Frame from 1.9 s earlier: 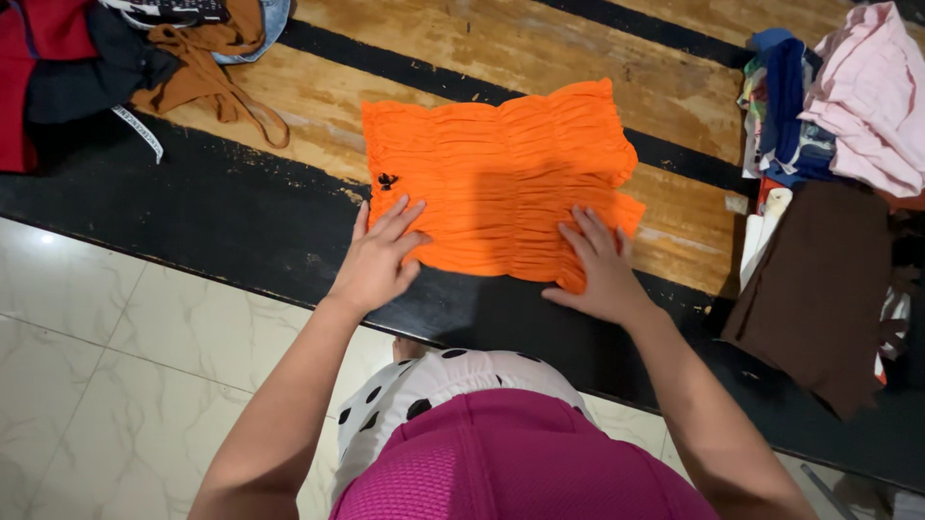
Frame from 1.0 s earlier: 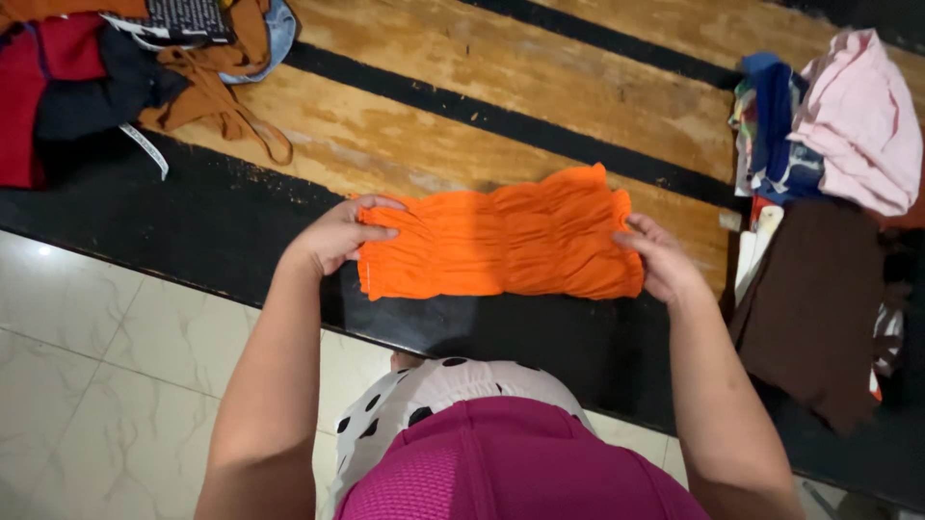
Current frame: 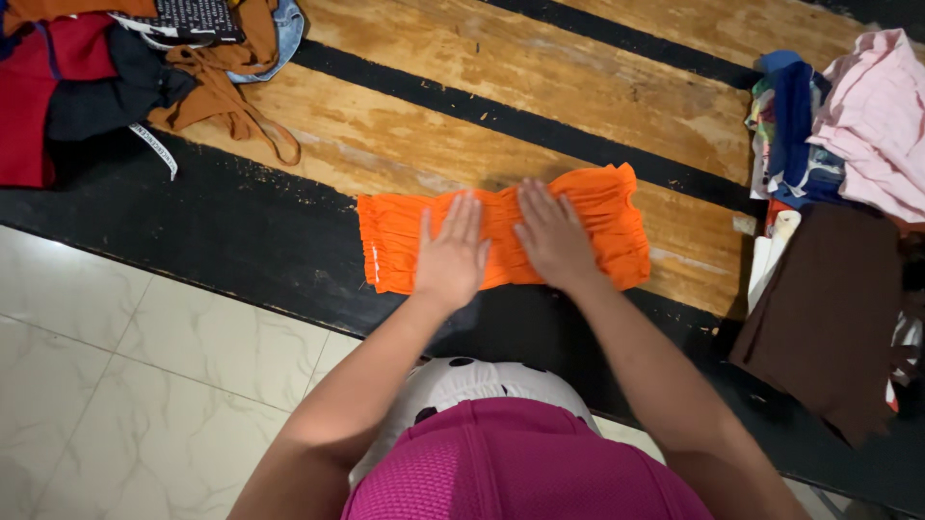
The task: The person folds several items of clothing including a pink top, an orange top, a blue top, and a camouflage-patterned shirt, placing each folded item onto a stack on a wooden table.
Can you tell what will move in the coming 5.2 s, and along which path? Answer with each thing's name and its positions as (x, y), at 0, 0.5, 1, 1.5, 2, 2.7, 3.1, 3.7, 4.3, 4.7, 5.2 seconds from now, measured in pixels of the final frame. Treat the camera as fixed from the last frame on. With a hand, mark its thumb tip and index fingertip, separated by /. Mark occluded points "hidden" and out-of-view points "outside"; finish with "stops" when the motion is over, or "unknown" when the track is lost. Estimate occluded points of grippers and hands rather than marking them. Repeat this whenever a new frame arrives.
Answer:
orange ruched top: (502, 235) (497, 235) (503, 234) (497, 234) (496, 231) (538, 235) stops
left hand: (486, 242)/(475, 202) (417, 224)/(382, 184) (486, 240)/(472, 199) (418, 226)/(387, 189) (394, 240)/(356, 239) (544, 245)/(525, 218) (534, 268)/(517, 215) (550, 283)/(537, 227) (546, 285)/(533, 226) (550, 287)/(530, 221) (545, 294)/(515, 221)
right hand: (518, 225)/(523, 187) (564, 212)/(583, 173) (496, 245)/(495, 205) (568, 213)/(581, 177) (542, 214)/(527, 178) (531, 234)/(498, 224) (573, 233)/(535, 209) (636, 199)/(624, 191) (546, 230)/(552, 193) (581, 212)/(589, 179) (534, 239)/(539, 200)

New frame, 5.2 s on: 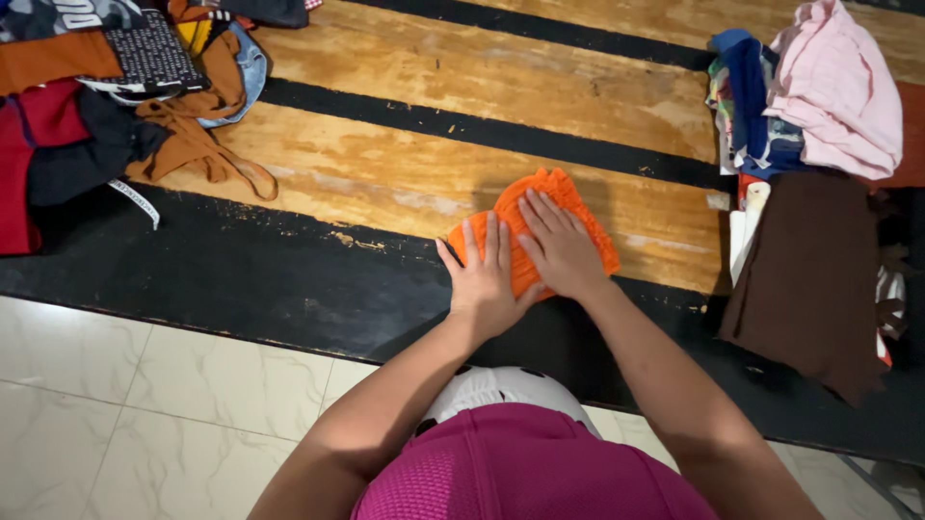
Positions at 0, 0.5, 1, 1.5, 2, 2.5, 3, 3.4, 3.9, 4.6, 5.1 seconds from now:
orange ruched top: (529, 237) (519, 240) (508, 253) (574, 278) (697, 291) (852, 258) outside outside outside stops
left hand: (538, 291)/(499, 224) (525, 284)/(472, 241) (490, 276)/(453, 265) (542, 266)/(532, 252) (673, 295)/(694, 256) (847, 296)/(864, 223) outside outside (910, 297)/(907, 252) (611, 233)/(603, 210) (305, 156)/(265, 135)
right hand: (520, 239)/(520, 201) (585, 211)/(600, 183) (540, 268)/(563, 249) (608, 305)/(616, 264) (752, 322)/(767, 295) outside outside outside outside (696, 240)/(710, 203) (466, 245)/(462, 215)

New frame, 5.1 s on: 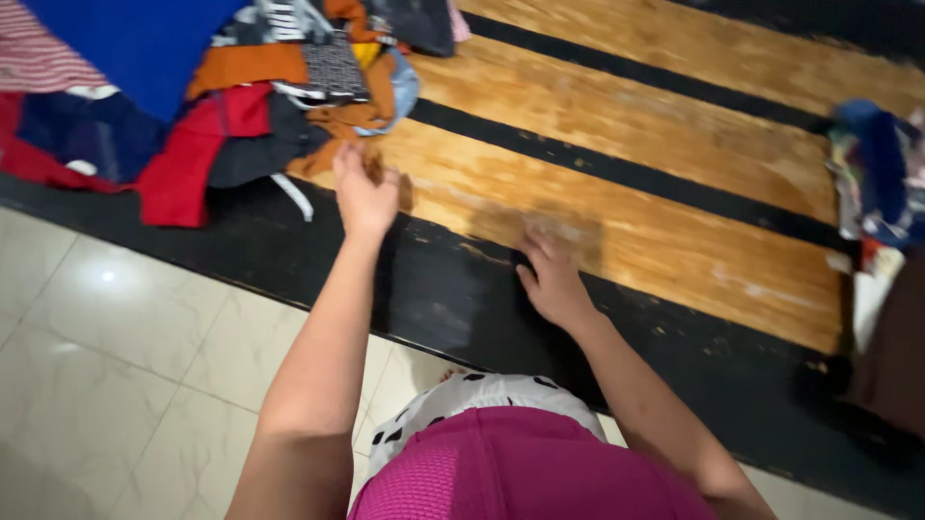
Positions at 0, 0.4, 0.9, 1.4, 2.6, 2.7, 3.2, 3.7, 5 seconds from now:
royal blue ribbed top: (137, 36) (137, 36) outside (311, 90) (620, 212) (605, 216) (613, 211) (583, 196) (620, 159)
left hand: (393, 170)/(363, 148) (305, 123)/(251, 93) (257, 84)/(209, 62) (443, 214)/(437, 208) (512, 305)/(499, 280) (528, 298)/(502, 273) (526, 253)/(496, 212) (612, 246)/(604, 207) (524, 137)/(501, 103)
right hand: (521, 271)/(522, 243) (437, 276)/(428, 245) (429, 267)/(417, 242) (493, 230)/(484, 224) (707, 252)/(713, 235) (666, 248)/(667, 226) (575, 295)/(595, 252) (602, 256)/(617, 218) (614, 203)/(634, 171)

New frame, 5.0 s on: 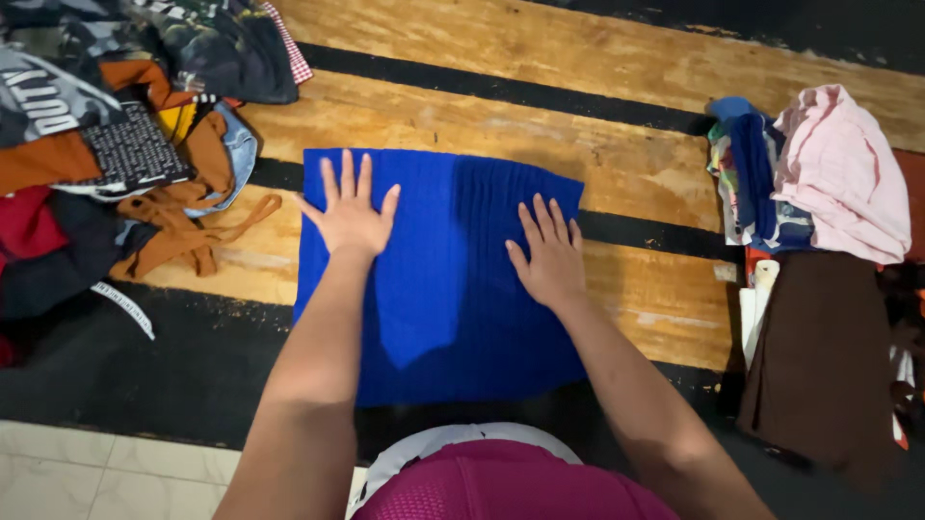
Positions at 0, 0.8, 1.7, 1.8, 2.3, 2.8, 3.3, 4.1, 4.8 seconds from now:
royal blue ribbed top: (445, 274) (433, 290) (427, 296) (430, 310) (454, 340) (451, 317) (460, 313) (455, 315) (442, 318)
left hand: (396, 190)/(364, 154) (417, 319)/(392, 276) (350, 378)/(339, 370) (353, 379)/(342, 371) (350, 364)/(352, 346) (332, 316)/(295, 273) (439, 303)/(433, 277) (438, 305)/(422, 265) (503, 296)/(492, 254)
right hand: (509, 245)/(524, 205) (474, 310)/(481, 270) (532, 362)/(523, 340) (542, 355)/(541, 333) (564, 344)/(559, 313) (564, 294)/(579, 258) (497, 303)/(505, 265) (488, 311)/(496, 271) (567, 287)/(559, 261)

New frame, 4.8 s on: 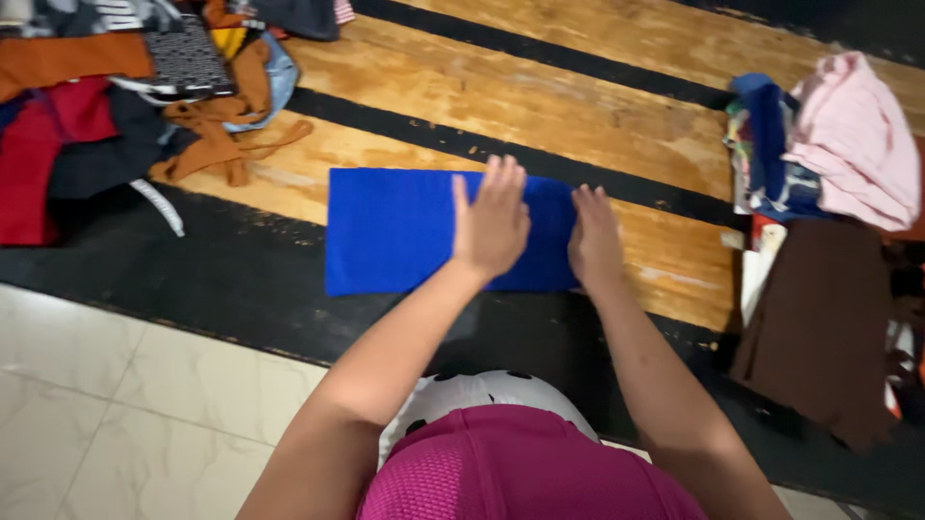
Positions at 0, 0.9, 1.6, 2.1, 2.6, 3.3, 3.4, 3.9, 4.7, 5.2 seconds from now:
royal blue ribbed top: (455, 233) (455, 226) (446, 227) (437, 236) (434, 239) (430, 239) (431, 241) (423, 244) (669, 342) outside
left hand: (518, 212)/(512, 169) (420, 209)/(395, 166) (338, 217)/(312, 219) (361, 185)/(373, 217) (393, 232)/(389, 223) (451, 251)/(437, 208) (452, 257)/(432, 210) (470, 322)/(448, 235) (635, 292)/(650, 295) (844, 366)/(814, 276)
right hand: (579, 216)/(575, 189) (560, 219)/(575, 192) (562, 228)/(583, 223) (444, 243)/(444, 218) (465, 249)/(464, 210) (451, 242)/(451, 203) (459, 227)/(474, 183) (487, 248)/(506, 249) (718, 380)/(704, 336) outside

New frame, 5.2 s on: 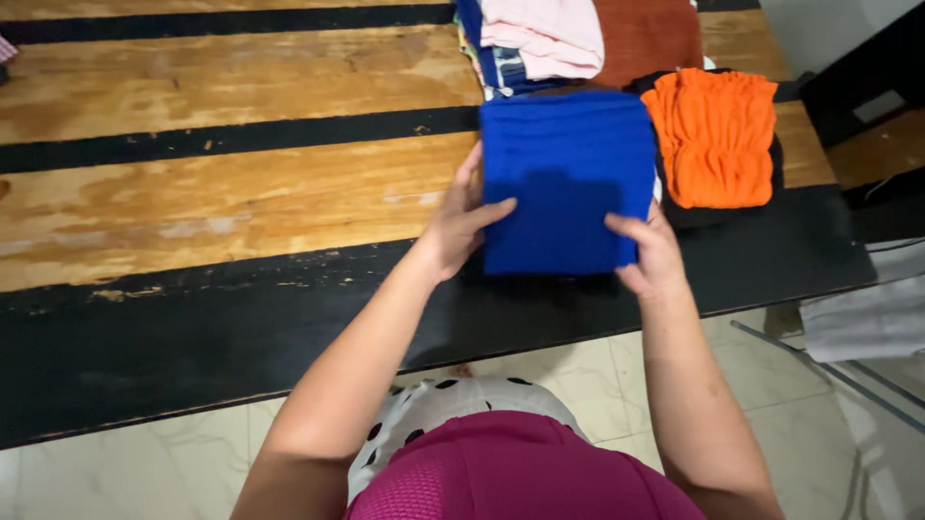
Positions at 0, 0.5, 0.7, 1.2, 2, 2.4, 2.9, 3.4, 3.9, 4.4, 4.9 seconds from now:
orange ruched top: (715, 139) (715, 139) (715, 139) (715, 139) (715, 139) (715, 139) (715, 139) (715, 139) (715, 139) (727, 127) (768, 59)
royal blue ribbed top: (564, 185) (584, 169) (582, 163) (602, 153) (615, 110) (541, 181) (673, 80) outside outside stops
left hand: (514, 207)/(487, 144) (532, 214)/(525, 177) (529, 210)/(524, 176) (559, 176)/(549, 147) (552, 119)/(518, 48) (489, 203)/(460, 171) (589, 151)/(576, 75) (641, 29)/outside (690, 39)/(656, 66) (700, 148)/(657, 142) (716, 54)/(719, 73)
right hand: (610, 221)/(610, 178) (620, 204)/(642, 181) (618, 200)/(641, 181) (631, 201)/(648, 176) (662, 135)/(669, 99) (585, 209)/(585, 179) (694, 134)/(699, 83) (712, 34)/outside (763, 42)/(775, 29) (750, 136)/(766, 128) (822, 68)/(820, 20)

